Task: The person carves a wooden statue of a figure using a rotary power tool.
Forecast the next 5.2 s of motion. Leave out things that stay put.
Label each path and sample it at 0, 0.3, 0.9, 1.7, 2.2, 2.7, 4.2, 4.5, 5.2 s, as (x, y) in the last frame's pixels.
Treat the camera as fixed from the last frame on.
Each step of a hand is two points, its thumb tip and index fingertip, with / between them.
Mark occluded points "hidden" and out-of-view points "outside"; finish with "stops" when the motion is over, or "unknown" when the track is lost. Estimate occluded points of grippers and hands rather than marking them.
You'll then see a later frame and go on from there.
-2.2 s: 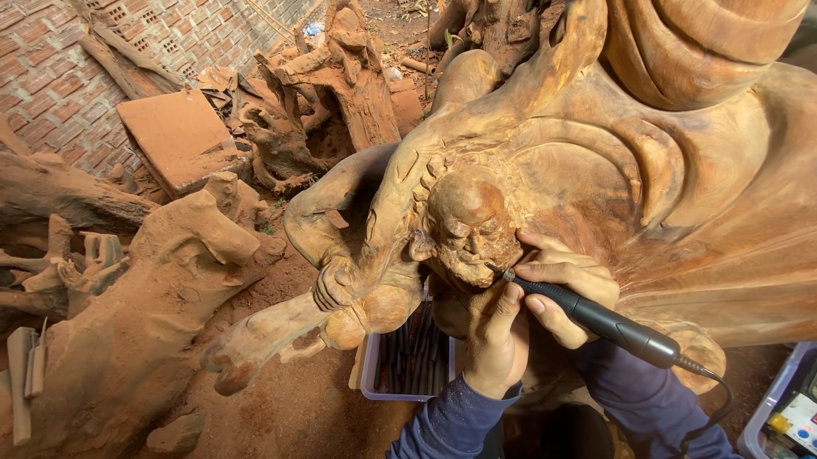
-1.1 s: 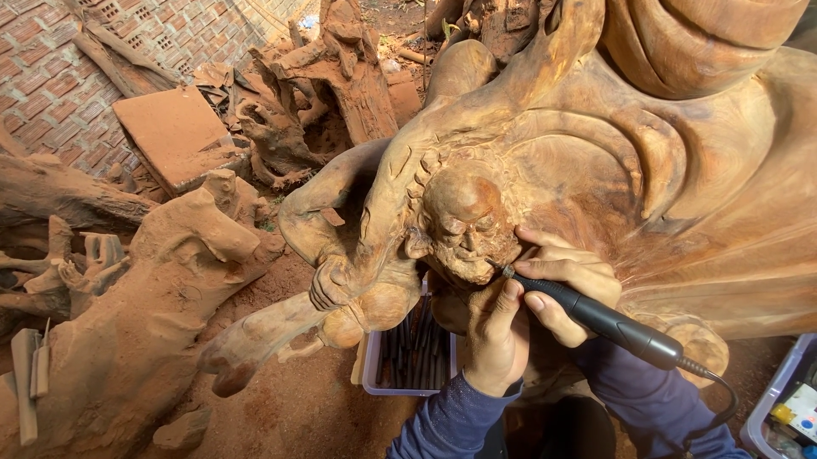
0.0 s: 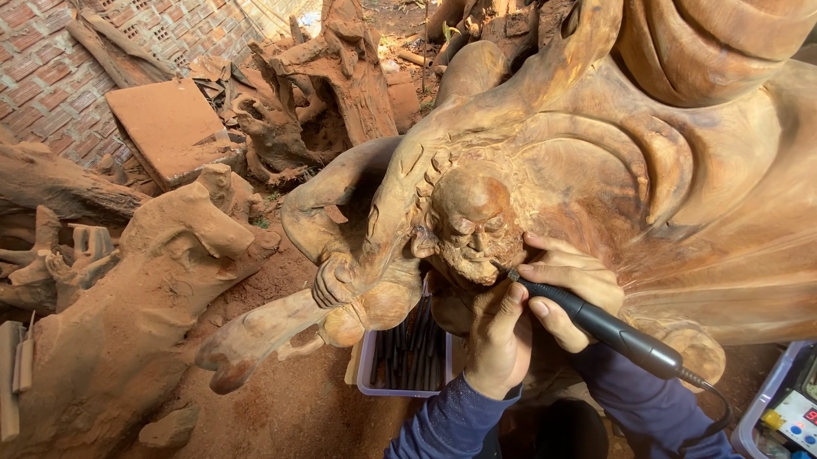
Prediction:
black corded rotary carving tool: (597, 324) (598, 322) (597, 322) (601, 321) (598, 328) (623, 312) (623, 259) stops
left hand: (518, 286)/(534, 264) (517, 286)/(534, 272) (515, 287)/(532, 261) (521, 284)/(534, 269) (520, 286)/(525, 310) (543, 282)/(560, 273) (544, 260)/(558, 233) stops
right hand: (534, 302)/(523, 272) (535, 302)/(522, 271) (534, 302)/(521, 272) (540, 300)/(527, 272) (536, 301)/(527, 274) (566, 297)/(550, 265) (612, 270)/(576, 240) stops

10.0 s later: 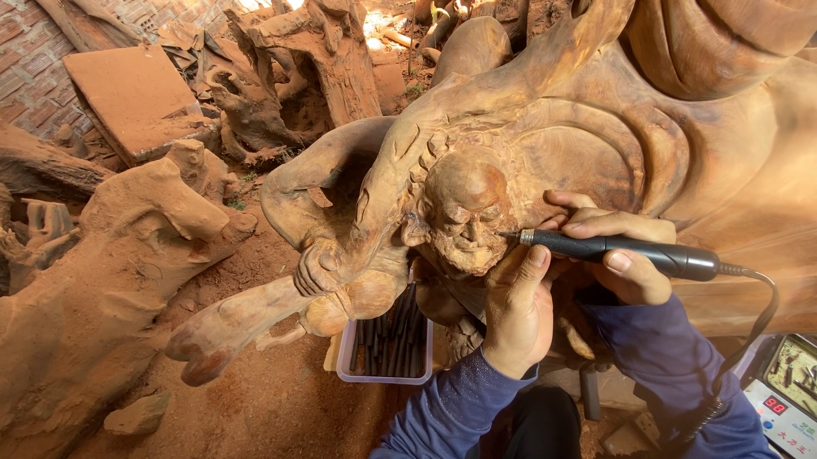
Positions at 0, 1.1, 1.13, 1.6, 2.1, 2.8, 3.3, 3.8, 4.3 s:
black corded rotary carving tool: (620, 251) (610, 309) (604, 326) (485, 355) (481, 340) (477, 337) (480, 335) stops
left hand: (543, 249)/(555, 219) (545, 290)/(566, 265) (535, 297)/(558, 273) (451, 291)/(483, 296) (456, 279)/(488, 279) (450, 272)/(480, 270) (452, 274)/(486, 272) stops
right hand: (609, 263)/(572, 232) (619, 334)/(585, 280) (599, 349)/(572, 293) (449, 344)/(468, 301) (453, 322)/(469, 285) (445, 319)/(463, 278) (449, 319)/(464, 278) stops

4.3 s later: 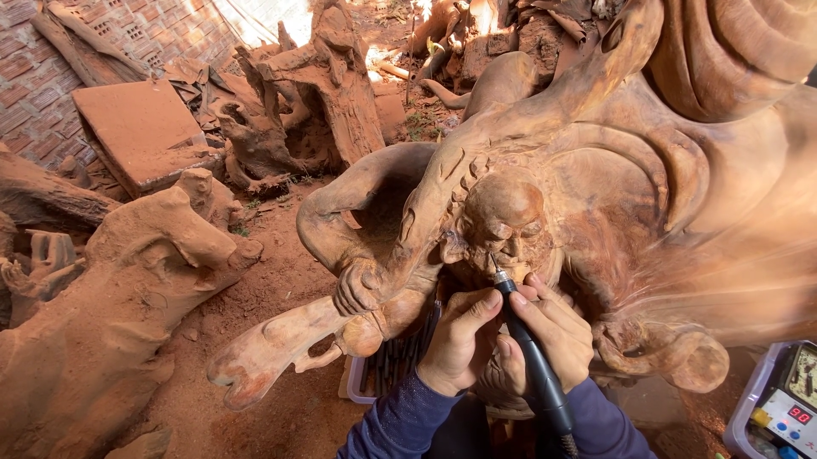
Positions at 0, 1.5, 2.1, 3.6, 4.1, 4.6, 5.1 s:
black corded rotary carving tool: (535, 354) (535, 354) (535, 355) (569, 371) (573, 341) stops
left hand: (500, 295)/(527, 292) (499, 294)/(525, 292) (501, 295)/(526, 293) (538, 317)/(571, 291) (536, 283)/(572, 278) (542, 270)/(570, 273) (546, 269)/(573, 275)
right hand: (505, 337)/(516, 298) (507, 338)/(515, 298) (507, 335)/(517, 298) (535, 379)/(555, 320) (545, 340)/(560, 292) (536, 338)/(554, 288) (536, 337)/(554, 286)

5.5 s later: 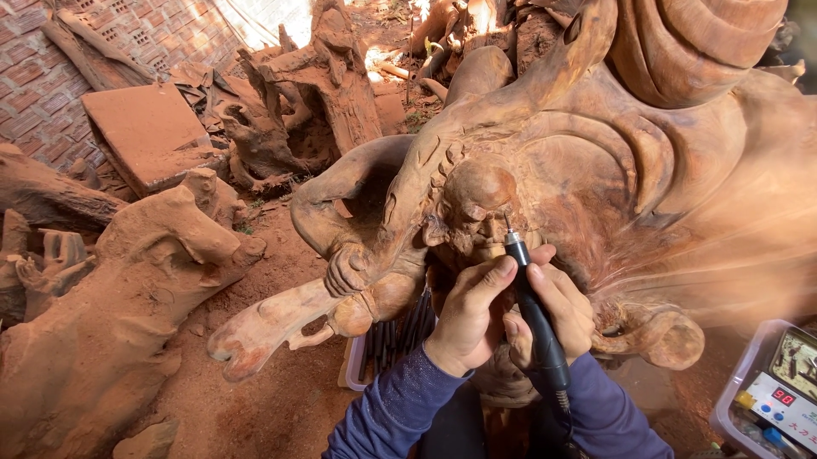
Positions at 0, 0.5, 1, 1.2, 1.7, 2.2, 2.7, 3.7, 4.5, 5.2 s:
black corded rotary carving tool: (536, 315) (520, 299) (573, 343) (574, 313) (605, 345) (562, 298) (565, 299) (553, 291) (565, 290) (564, 287)
left hand: (518, 249)/(540, 260) (491, 237)/(509, 247) (531, 291)/(560, 285) (525, 267)/(545, 267) (565, 299)/(579, 258) (505, 251)/(529, 238) (513, 254)/(533, 249) (503, 239)/(520, 245) (513, 240)/(532, 241) (509, 241)/(526, 230)
right hand: (506, 317)/(531, 269) (493, 301)/(502, 255) (531, 331)/(554, 296) (544, 307)/(547, 251) (575, 327)/(577, 283) (525, 275)/(526, 241) (528, 279)/(527, 242) (516, 264)/(517, 232) (529, 268)/(528, 231) (528, 260)/(523, 229)

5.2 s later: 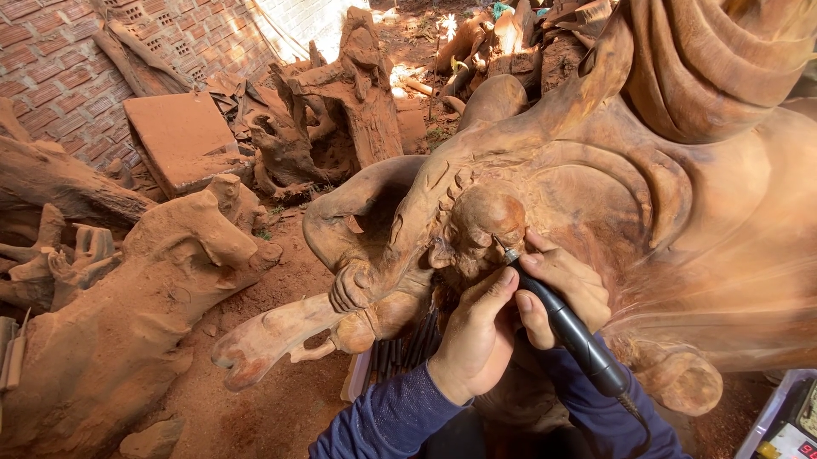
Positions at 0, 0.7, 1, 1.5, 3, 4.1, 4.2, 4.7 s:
black corded rotary carving tool: (567, 325) (564, 321) (564, 321) (565, 322) (616, 310) (620, 300) stops
left hand: (512, 272)/(531, 262) (506, 268)/(520, 270) (508, 268)/(520, 271) (508, 269)/(522, 270) (537, 276)/(552, 272) (539, 268)/(560, 251) stops
right hand: (530, 295)/(527, 262) (519, 294)/(517, 261) (518, 293)/(518, 260) (521, 294)/(520, 259) (553, 282)/(548, 255) (559, 273)/(549, 246) (552, 272)/(542, 245) (556, 268)/(543, 242)

